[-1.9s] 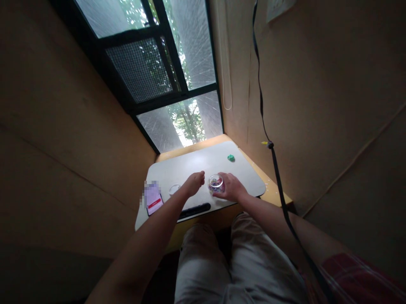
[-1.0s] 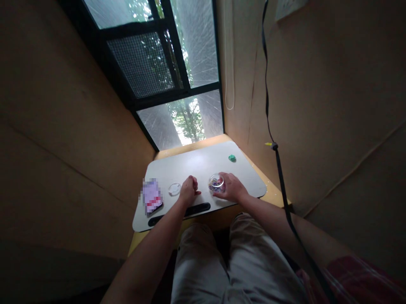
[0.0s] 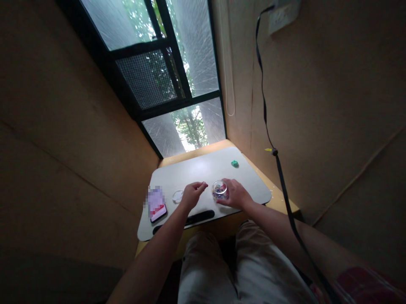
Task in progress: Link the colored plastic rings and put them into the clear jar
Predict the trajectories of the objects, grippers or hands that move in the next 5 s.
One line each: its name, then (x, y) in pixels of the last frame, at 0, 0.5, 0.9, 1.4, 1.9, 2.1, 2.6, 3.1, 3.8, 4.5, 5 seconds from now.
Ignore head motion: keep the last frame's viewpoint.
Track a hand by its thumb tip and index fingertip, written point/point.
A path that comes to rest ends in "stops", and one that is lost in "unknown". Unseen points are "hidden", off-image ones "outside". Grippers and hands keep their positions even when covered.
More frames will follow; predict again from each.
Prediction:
red plastic rings: (204, 185) (215, 183) (216, 183) (192, 187) (200, 185) (200, 184) (203, 184) (204, 183) (215, 182) (204, 186) (204, 188)
left hand: (207, 184)/(208, 188) (219, 185)/(214, 188) (220, 184)/(217, 185) (197, 190)/(195, 180) (201, 186)/(201, 180) (203, 184)/(202, 180) (206, 179)/(205, 181) (207, 180)/(205, 185) (220, 181)/(219, 181) (206, 187)/(209, 181) (210, 185)/(205, 185)

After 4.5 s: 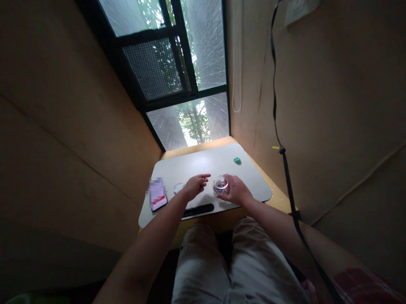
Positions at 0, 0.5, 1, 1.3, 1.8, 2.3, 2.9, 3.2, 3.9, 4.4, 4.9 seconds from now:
red plastic rings: (205, 181) (205, 182) (210, 178) (214, 178) (210, 180) (206, 183) (202, 188) (202, 188) (217, 178) (221, 185) (221, 185)
left hand: (207, 181)/(211, 176) (211, 180)/(207, 180) (215, 180)/(216, 178) (216, 180)/(218, 178) (210, 176)/(213, 175) unknown

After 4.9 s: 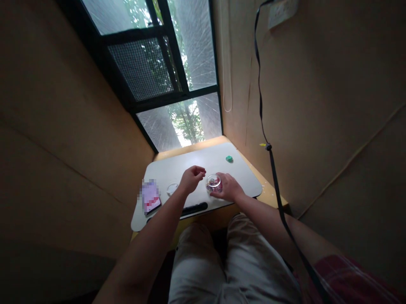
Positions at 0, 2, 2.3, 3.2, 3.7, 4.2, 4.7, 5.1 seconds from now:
green plastic rings: (230, 159) hidden hidden (183, 178) (194, 174) (206, 170) (210, 174) (209, 175)

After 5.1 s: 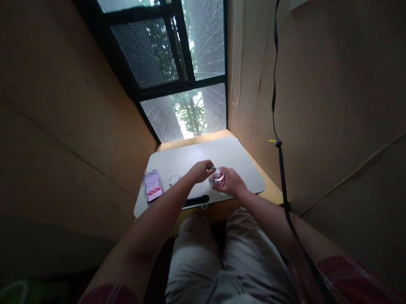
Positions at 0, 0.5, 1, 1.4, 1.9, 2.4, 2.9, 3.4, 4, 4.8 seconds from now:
green plastic rings: (213, 169) (214, 171) (211, 168) (208, 166) (205, 163) (209, 165) (213, 166) stops
left hand: (215, 170)/(214, 169) (215, 173)/(215, 170) (205, 166)/(212, 163) (203, 166)/(206, 162) (207, 168)/(213, 160) (214, 168)/(215, 168) (218, 171)/(217, 169) (211, 173)/(218, 169) (215, 171)/(218, 170) (217, 173)/(215, 170)

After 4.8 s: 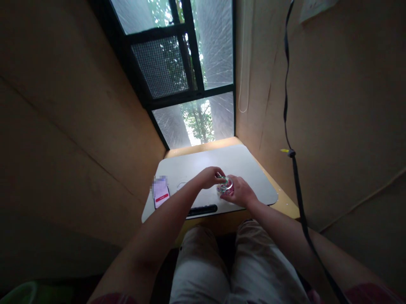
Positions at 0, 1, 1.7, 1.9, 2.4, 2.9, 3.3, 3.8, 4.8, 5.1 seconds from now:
green plastic rings: (221, 177) (220, 175) (219, 176) (219, 177) (221, 176) (218, 177) (217, 178) (212, 175) (201, 182) (205, 184)
left hand: (226, 181)/(224, 178) (223, 177)/(223, 175) (218, 178)/(227, 176) (220, 178)/(227, 176) (225, 177)/(223, 180) (223, 175)/(222, 179) (224, 174)/(224, 179) (215, 163)/(221, 174) (204, 181)/(202, 180) (208, 183)/(206, 184)

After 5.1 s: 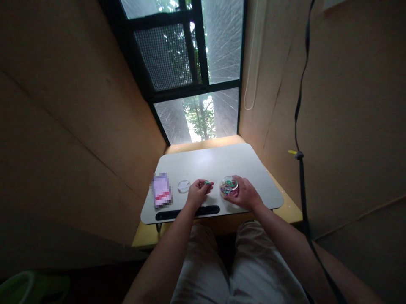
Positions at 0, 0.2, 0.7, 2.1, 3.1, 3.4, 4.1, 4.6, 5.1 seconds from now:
green plastic rings: (207, 183) (207, 184) (207, 184) (225, 180) (229, 183) stops
left hand: (211, 183)/(208, 183) (211, 184)/(210, 184) (209, 184)/(210, 182) (224, 181)/(227, 179) (228, 182)/(231, 176) (226, 179)/(226, 176) (226, 181)/(229, 176) (199, 187)/(194, 173) (191, 189)/(189, 174)

